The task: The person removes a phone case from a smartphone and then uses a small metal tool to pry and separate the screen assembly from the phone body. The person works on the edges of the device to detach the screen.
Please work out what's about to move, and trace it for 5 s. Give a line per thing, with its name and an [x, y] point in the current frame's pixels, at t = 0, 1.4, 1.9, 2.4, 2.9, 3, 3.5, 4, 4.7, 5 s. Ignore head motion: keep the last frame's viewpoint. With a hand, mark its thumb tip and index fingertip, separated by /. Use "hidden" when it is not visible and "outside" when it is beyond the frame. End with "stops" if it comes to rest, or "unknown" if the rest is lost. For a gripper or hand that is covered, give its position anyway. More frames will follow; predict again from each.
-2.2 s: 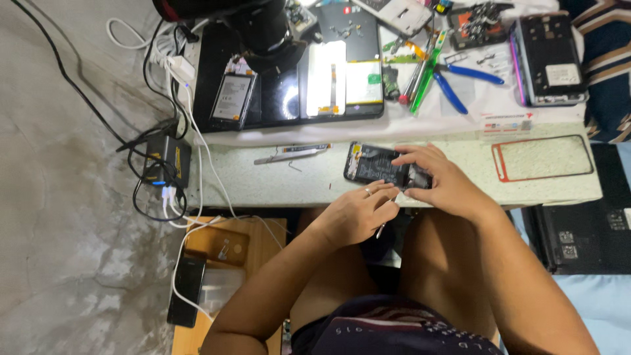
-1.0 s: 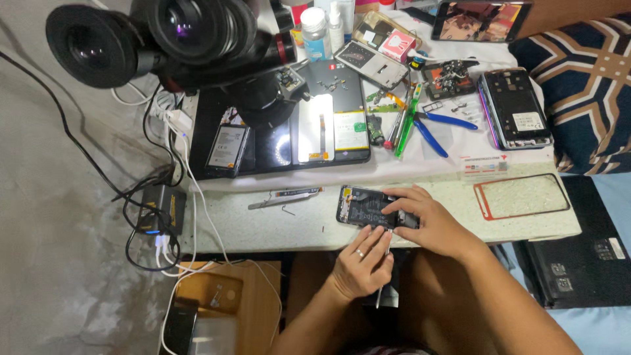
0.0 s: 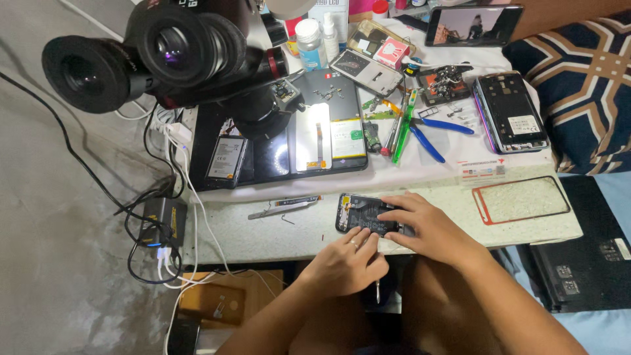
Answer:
thin metal pry tool: [378, 275] [368, 274] [344, 262] [339, 254] [340, 262] [343, 260] [351, 274] [349, 270] [348, 262] [357, 269]
left hand: [376, 264]/[374, 256] [381, 260]/[373, 255] [356, 253]/[353, 246] [353, 245]/[349, 242] [354, 250]/[350, 246] [355, 250]/[352, 247] [360, 259]/[353, 262] [357, 260]/[355, 257] [360, 253]/[356, 249] [363, 257]/[361, 251]
right hand: [390, 238]/[383, 220] [387, 234]/[376, 212] [386, 233]/[375, 212] [379, 235]/[374, 211] [362, 234]/[361, 214] [363, 235]/[361, 215] [365, 236]/[362, 215] [368, 233]/[364, 213] [377, 236]/[361, 211] [375, 236]/[361, 213]

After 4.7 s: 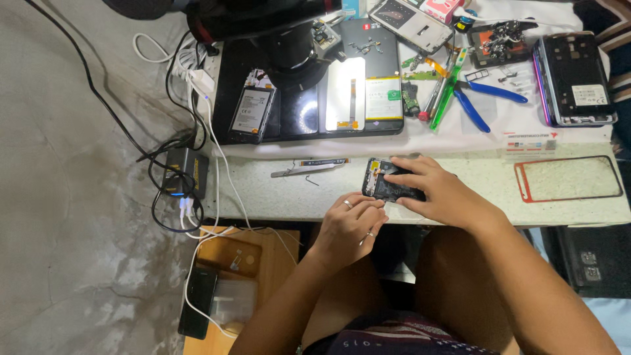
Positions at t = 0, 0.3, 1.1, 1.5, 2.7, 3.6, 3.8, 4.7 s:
thin metal pry tool: [370, 229] [379, 237] [372, 233] [377, 235] [381, 235] [393, 230] [395, 233] [392, 241]
left hand: [383, 221]/[380, 217] [386, 225]/[384, 219] [380, 224]/[378, 221] [389, 222]/[386, 222] [391, 222]/[388, 220] [395, 222]/[401, 217] [398, 225]/[401, 219] [403, 224]/[394, 231]
right hand: [400, 205]/[387, 179] [399, 206]/[387, 181] [407, 209]/[396, 178] [410, 209]/[401, 180] stops

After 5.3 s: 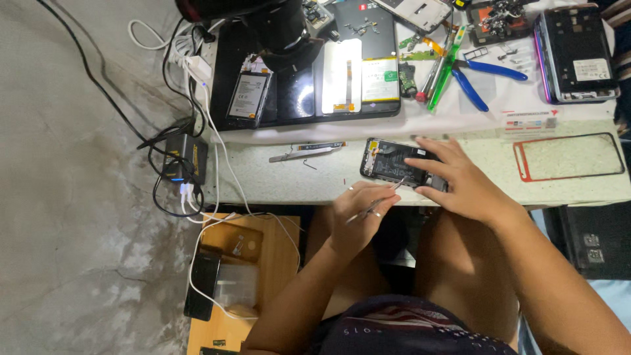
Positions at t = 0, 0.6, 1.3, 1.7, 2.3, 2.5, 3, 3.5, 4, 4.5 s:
thin metal pry tool: [375, 203] [389, 213] [404, 214] [403, 224] [404, 223] [402, 223] [403, 225] [404, 220] [407, 226] [381, 219]
left hand: [396, 201]/[391, 195] [401, 207]/[400, 202] [406, 209]/[411, 203] [408, 211]/[408, 207] [411, 216]/[409, 214] [413, 212]/[409, 212] [415, 206]/[409, 212] [414, 214]/[410, 213] [418, 207]/[409, 217] [394, 208]/[385, 211]

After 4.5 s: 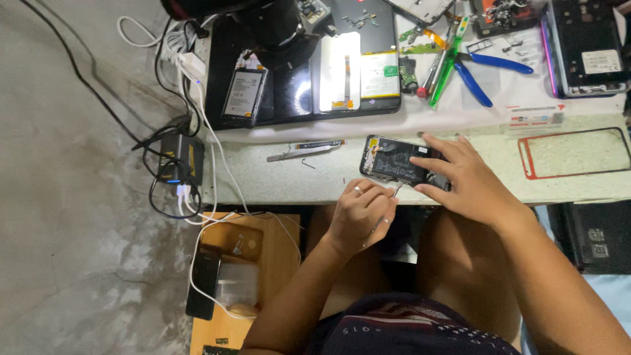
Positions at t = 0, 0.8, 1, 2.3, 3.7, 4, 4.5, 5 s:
thin metal pry tool: [382, 217] [395, 210] [394, 217] [380, 205] [373, 220] [374, 219] [375, 226] [369, 219]
left hand: [395, 206]/[386, 209] [404, 204]/[399, 205] [406, 203]/[402, 205] [389, 196]/[383, 199] [384, 204]/[376, 209] stops
right hand: [420, 191]/[413, 162] [418, 187]/[414, 168] [416, 188]/[414, 170] [405, 184]/[407, 161] [408, 192]/[392, 172] [397, 190]/[395, 172] [395, 191]/[388, 171] [400, 191]/[386, 169]

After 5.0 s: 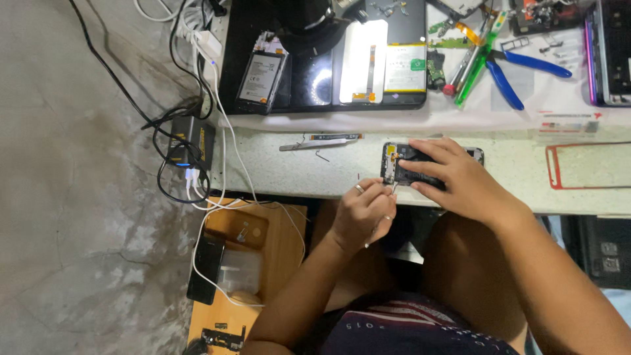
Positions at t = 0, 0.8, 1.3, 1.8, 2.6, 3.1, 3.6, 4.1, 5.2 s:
thin metal pry tool: [381, 216] [398, 220] [397, 224] [391, 211] [400, 217] [398, 226] [396, 220] [399, 212] [408, 224]
left hand: [396, 201]/[390, 204] [408, 198]/[401, 208] [409, 196]/[403, 207] [401, 201]/[399, 201] [408, 206]/[408, 201] [409, 205]/[408, 204] [407, 200]/[406, 201] [412, 204]/[411, 202] [419, 201]/[417, 204]
right hand: [414, 189]/[402, 166] [415, 189]/[403, 166] [416, 189]/[405, 166] [412, 184]/[402, 158] [418, 187]/[409, 166] [417, 189]/[410, 167] [420, 193]/[411, 164] [429, 192]/[419, 165] [431, 186]/[422, 165]

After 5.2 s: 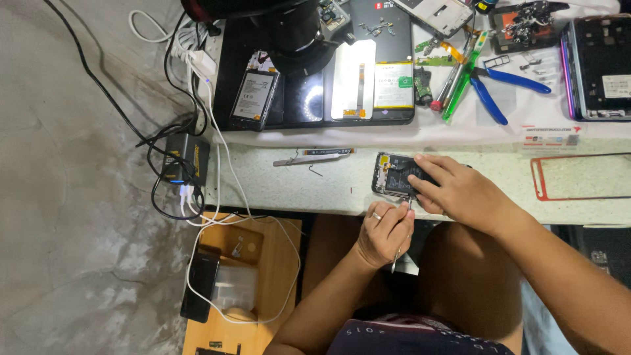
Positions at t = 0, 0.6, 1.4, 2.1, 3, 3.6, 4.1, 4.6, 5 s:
thin metal pry tool: [401, 236] [395, 225] [408, 233] [406, 234] [411, 227] [410, 232] [417, 242] [369, 217] [390, 222]
left hand: [411, 213]/[410, 215] [408, 216]/[411, 211] [418, 217]/[415, 216] [417, 211]/[415, 214] [420, 220]/[425, 211] [420, 222]/[420, 219] [429, 225]/[423, 228] [391, 211]/[387, 208] [403, 213]/[398, 208]
right hand: [423, 197]/[414, 177] [432, 204]/[420, 175] [427, 202]/[420, 181] [430, 198]/[423, 178] [435, 205]/[423, 171] [433, 204]/[424, 179] [435, 205]/[426, 183] [428, 202]/[425, 179] [429, 196]/[427, 175]

